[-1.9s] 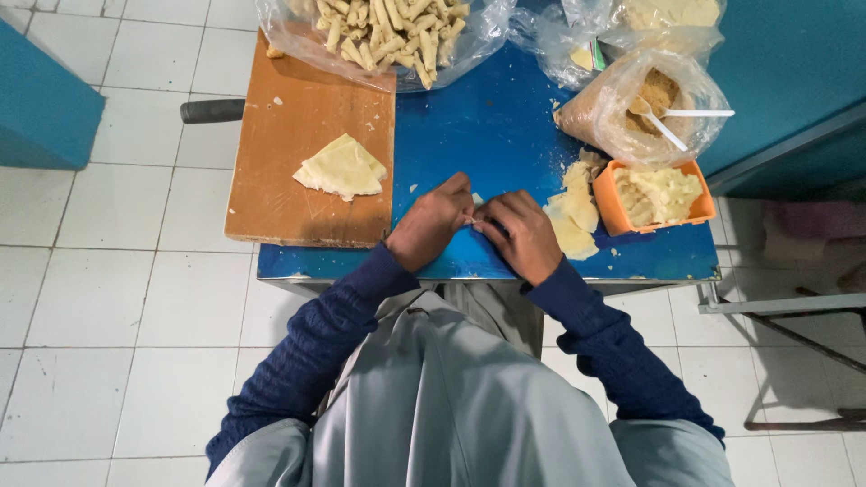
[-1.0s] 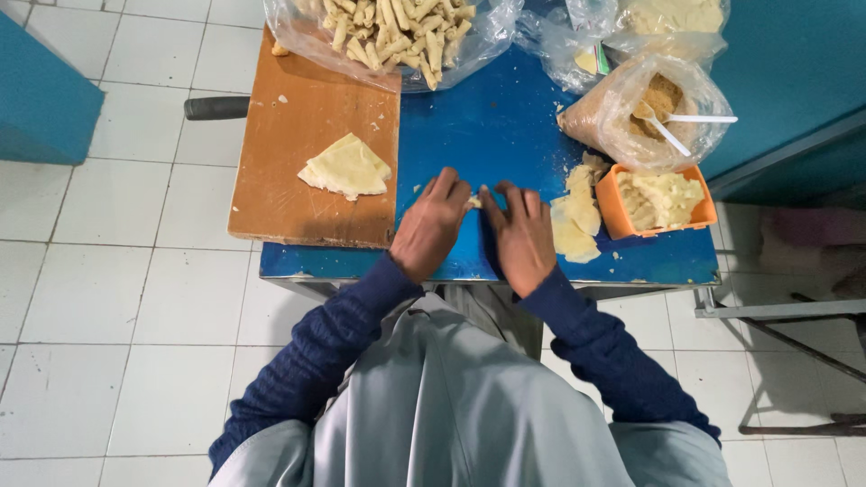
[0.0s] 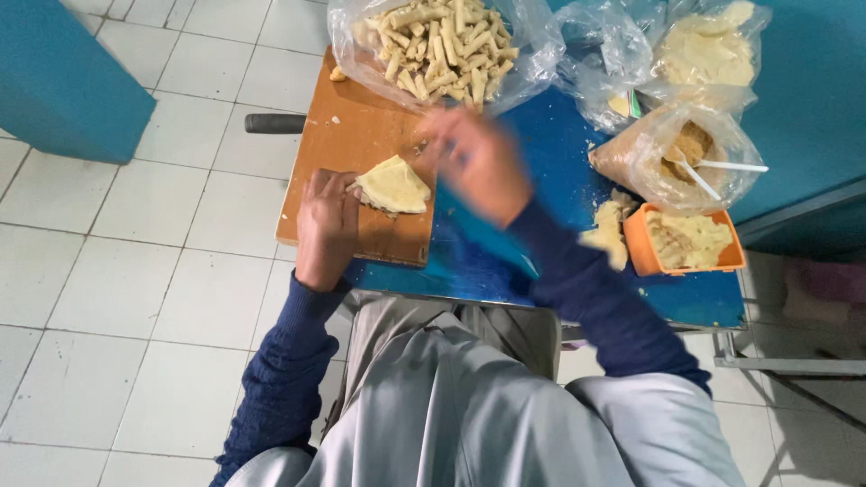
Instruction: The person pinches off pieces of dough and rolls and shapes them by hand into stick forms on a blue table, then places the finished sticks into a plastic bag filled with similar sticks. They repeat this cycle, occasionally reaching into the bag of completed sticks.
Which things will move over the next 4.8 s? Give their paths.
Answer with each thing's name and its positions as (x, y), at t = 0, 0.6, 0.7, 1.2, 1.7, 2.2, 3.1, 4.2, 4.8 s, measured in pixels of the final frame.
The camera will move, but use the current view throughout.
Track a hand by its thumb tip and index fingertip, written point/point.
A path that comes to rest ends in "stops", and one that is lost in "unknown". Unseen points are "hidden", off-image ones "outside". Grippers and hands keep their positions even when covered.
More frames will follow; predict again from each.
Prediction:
thin stack of dough wrappers: hidden (467, 189) (485, 201) (494, 233) (500, 235) (497, 235) (489, 232) (470, 246) (470, 247)
single translucent dough wrapper: hidden hidden hidden hidden hidden hidden (506, 196) (534, 196) (545, 194)
left hand: (355, 190)/(357, 179) (442, 227)/(437, 209) (472, 234)/(463, 218) (481, 231)/(481, 208) (490, 230)/(480, 214) (491, 234)/(488, 232) (479, 229)/(474, 232) (454, 239)/(454, 239) (455, 240)/(457, 240)
right hand: (430, 151)/(434, 135) (499, 191)/(489, 193) (511, 208)/(506, 205) (523, 245)/(527, 220) (517, 240)/(516, 229) (520, 235)/(514, 237) (524, 209)/(516, 196) (557, 192)/(539, 191) (570, 180)/(564, 183)

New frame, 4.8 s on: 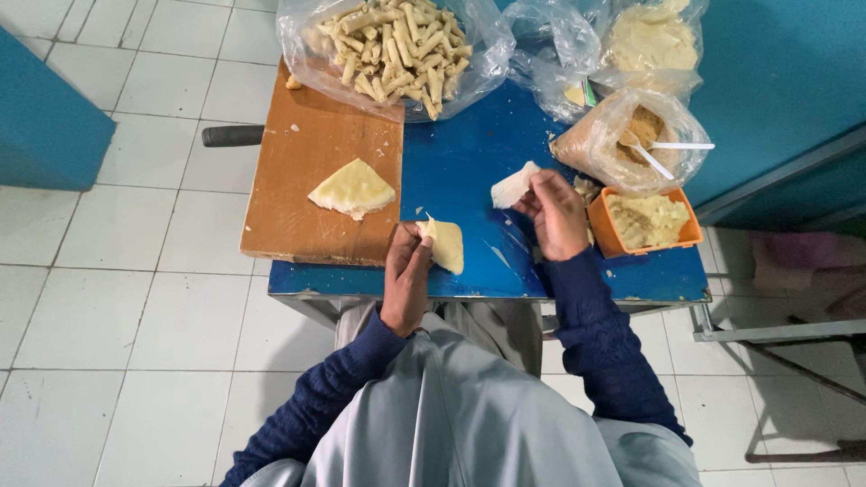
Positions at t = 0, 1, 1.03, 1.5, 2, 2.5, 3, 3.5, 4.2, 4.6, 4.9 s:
thin stack of dough wrappers: (444, 245) (454, 236) (454, 236) (459, 225) (456, 231) stops
single translucent dough wrapper: (513, 187) (478, 169) (478, 168) (479, 177) (480, 180) (486, 179) (486, 179) (486, 179) hidden hidden hidden
single translucent dough wrapper: hidden hidden hidden hidden hidden hidden hidden (523, 170) (487, 181) stops
left hand: (428, 239)/(430, 239) (440, 231)/(437, 234) (441, 230)/(437, 233) (448, 222)/(449, 224) (444, 228)/(442, 231) (449, 227)/(452, 230) (451, 229)/(456, 232) (445, 228)/(436, 229) (451, 231)/(450, 234) (452, 229)/(456, 233) (453, 231)/(457, 237)
right hand: (535, 171)/(530, 175) (488, 178)/(471, 172) (487, 178)/(470, 172) (484, 198)/(478, 194) (489, 182)/(501, 173) (501, 172)/(512, 159) (475, 229)/(471, 227) (529, 169)/(525, 165) (502, 199)/(491, 186) (470, 230)/(471, 222) (472, 233)/(473, 228)

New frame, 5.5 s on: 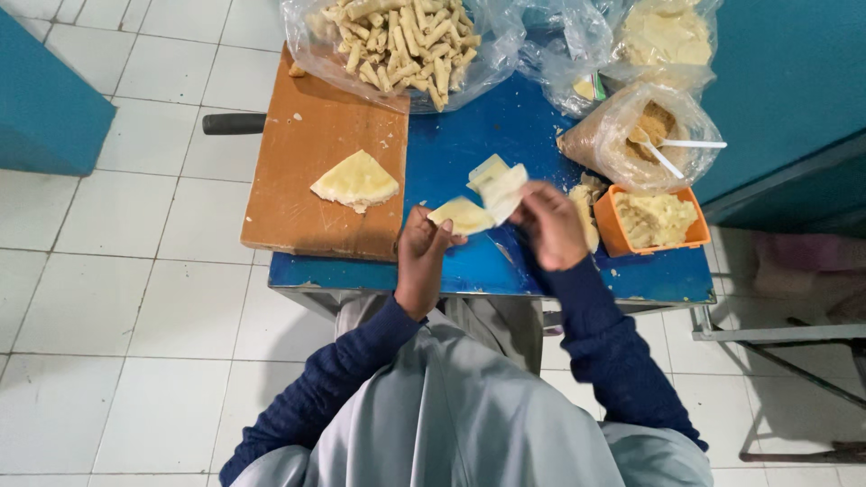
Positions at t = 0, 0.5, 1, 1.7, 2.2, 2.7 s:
thin stack of dough wrappers: (461, 216) (459, 224) (468, 232) (475, 245) (468, 234) (473, 229)
single translucent dough wrapper: (505, 192) (493, 175) (496, 181) (496, 181) hidden hidden
left hand: (450, 222)/(444, 219) (460, 233)/(444, 226) (463, 230)/(453, 222) (463, 235)/(459, 223) stops
right hand: (526, 185)/(520, 183) (503, 201)/(497, 194) (485, 224)/(484, 209) (477, 238)/(476, 234) (503, 191)/(500, 186) (506, 217)/(501, 210)

